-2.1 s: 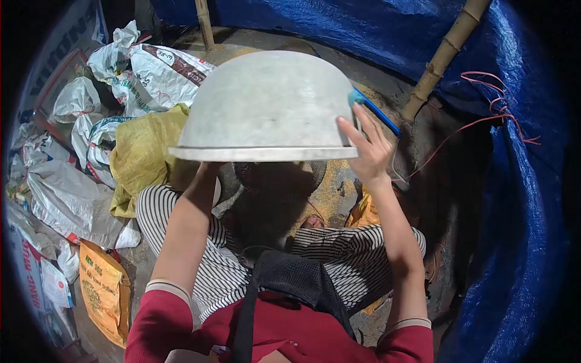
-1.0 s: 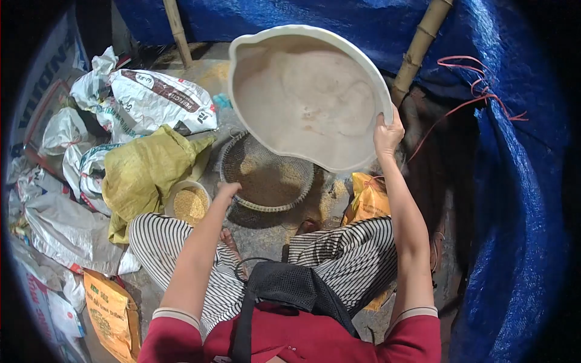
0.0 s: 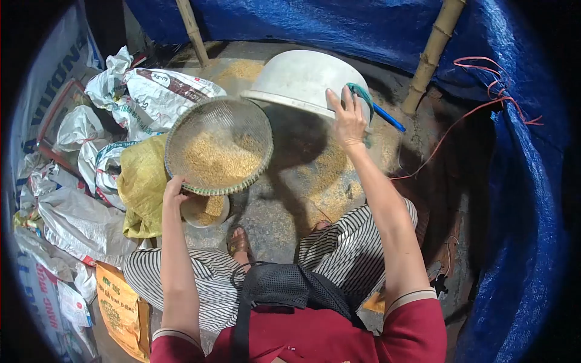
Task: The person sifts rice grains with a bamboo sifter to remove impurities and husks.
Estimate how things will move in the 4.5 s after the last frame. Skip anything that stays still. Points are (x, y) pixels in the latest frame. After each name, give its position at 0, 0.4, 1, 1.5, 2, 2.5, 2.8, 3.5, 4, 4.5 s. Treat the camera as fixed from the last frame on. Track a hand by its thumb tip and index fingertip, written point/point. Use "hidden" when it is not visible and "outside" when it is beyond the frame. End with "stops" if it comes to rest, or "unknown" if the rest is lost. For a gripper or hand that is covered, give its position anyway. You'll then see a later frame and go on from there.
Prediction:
white plastic basin: (309, 86) (302, 87) (299, 136) (279, 156) stops
round bamboo sifter with rice grains: (219, 145) (215, 153) (225, 128) (267, 151) (273, 150) (273, 150) (280, 140) (269, 143) (270, 141) (272, 139)
left hand: (188, 177)/(189, 176) (191, 186)/(192, 185) (215, 154)/(218, 154) (242, 164)/(243, 162) (245, 166)/(247, 163) (255, 155)/(239, 146) (257, 158)/(237, 141) (253, 165)/(237, 149) (252, 171)/(248, 160) (254, 169)/(252, 159)
right hand: (345, 110)/(331, 92) (343, 104)/(330, 86) (343, 145)/(344, 141) (339, 148)/(349, 147) (313, 167)/(310, 170) (307, 177)/(300, 179) (308, 173)/(305, 175) (310, 171)/(306, 170) (311, 167)/(316, 159) (316, 166)/(320, 159)

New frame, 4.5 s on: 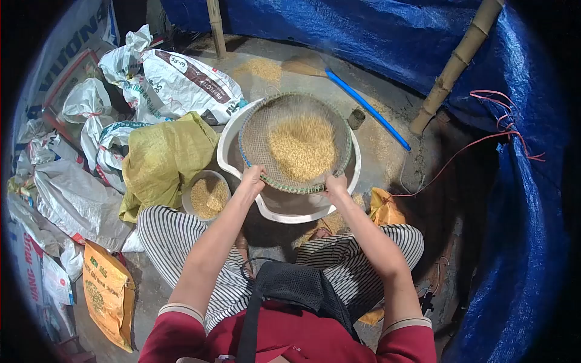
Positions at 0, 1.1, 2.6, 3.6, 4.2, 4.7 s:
round bamboo sifter with rice grains: (295, 142) (296, 147) (298, 132) (298, 129) (300, 126) (302, 126)
right hand: (326, 174)/(330, 167) (326, 176)/(328, 172) (333, 168)/(340, 160) (330, 166)/(335, 161) (330, 171)/(336, 164) (330, 173)/(335, 166)

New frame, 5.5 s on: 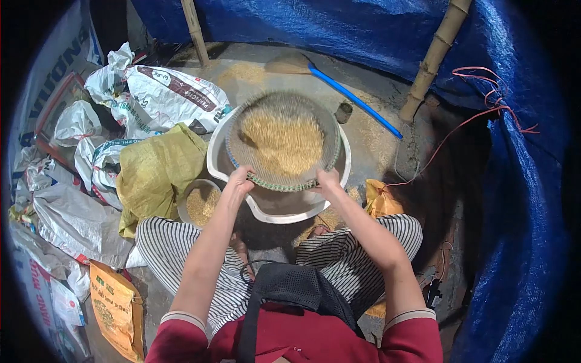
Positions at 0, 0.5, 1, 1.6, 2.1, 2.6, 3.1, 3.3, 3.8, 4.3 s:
round bamboo sifter with rice grains: (283, 140) (282, 132) (282, 121) (282, 132) (283, 126) (282, 127) (283, 131) (284, 147) stops
right hand: (317, 171)/(318, 165) (317, 165)/(321, 159) (320, 162)/(324, 154) (318, 167)/(321, 160) (319, 166)/(323, 159) (317, 165)/(322, 159) (317, 168)/(321, 163) (316, 175)/(317, 174) (316, 169)/(318, 165) (317, 171)/(318, 167)

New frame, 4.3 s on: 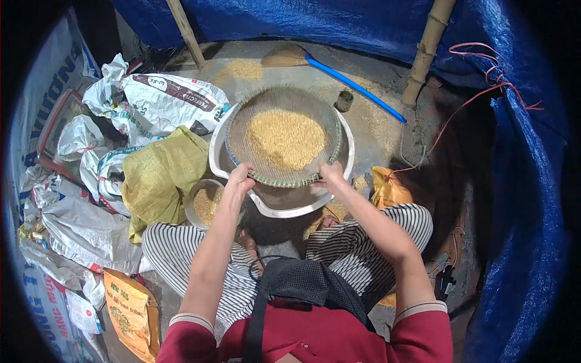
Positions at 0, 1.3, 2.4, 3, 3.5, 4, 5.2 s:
round bamboo sifter with rice grains: (284, 136) (279, 108) (276, 124) (273, 131) (277, 117) (279, 130) (279, 131)
left hand: (255, 168)/(257, 158) (251, 159)/(251, 149) (250, 155)/(252, 148) (248, 156)/(251, 152) (247, 158)/(247, 150) (248, 164)/(248, 156) (250, 168)/(252, 161)
right hand: (319, 162)/(321, 158) (319, 147)/(321, 141) (317, 149)/(314, 154) (314, 151)/(312, 158) (318, 157)/(315, 158) (317, 162)/(314, 164) (317, 152)/(316, 160)

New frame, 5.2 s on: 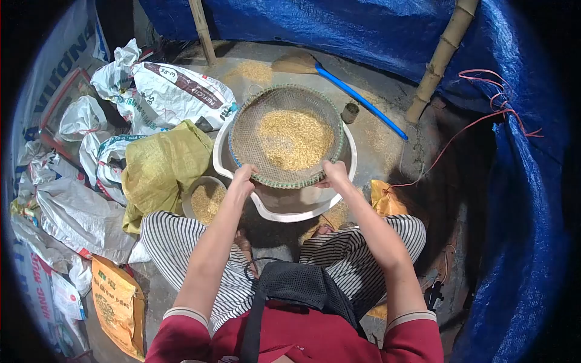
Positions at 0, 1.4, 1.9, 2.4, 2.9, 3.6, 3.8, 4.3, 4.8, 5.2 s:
round bamboo sifter with rice grains: (286, 136) (287, 134) (283, 133) (284, 131) (284, 124) (285, 139) (288, 115) (289, 114) (287, 121) (286, 138)
left hand: (254, 169)/(256, 163) (254, 163)/(255, 158) (252, 161)/(253, 156) (253, 161)/(253, 156) (251, 157)/(250, 152) (256, 168)/(256, 162) (252, 158)/(251, 153) (252, 156)/(250, 150) (252, 162)/(252, 156) (252, 164)/(253, 162)

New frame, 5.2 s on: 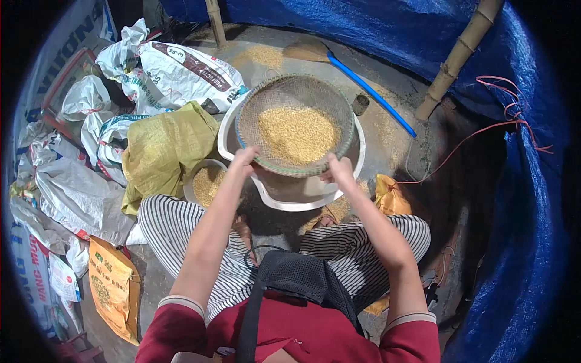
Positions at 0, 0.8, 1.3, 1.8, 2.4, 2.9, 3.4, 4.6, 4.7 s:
round bamboo sifter with rice grains: (295, 124) (301, 107) (299, 111) (301, 106) (301, 111) (302, 100) (304, 99) (291, 105) (299, 109)
left hand: (258, 149)/(260, 147) (258, 137)/(259, 135) (257, 141)/(257, 139) (258, 137)/(257, 135) (259, 140)/(259, 134) (257, 139)/(257, 135) (259, 136)/(259, 135) (263, 150)/(267, 146) (266, 147)/(269, 144)
right hand: (327, 156)/(324, 167) (331, 154)/(328, 157) (329, 157)/(327, 156) (330, 156)/(327, 157) (329, 158)/(325, 158) (335, 152)/(330, 159) (334, 153)/(331, 155) (329, 145)/(332, 152) (335, 144)/(336, 151)

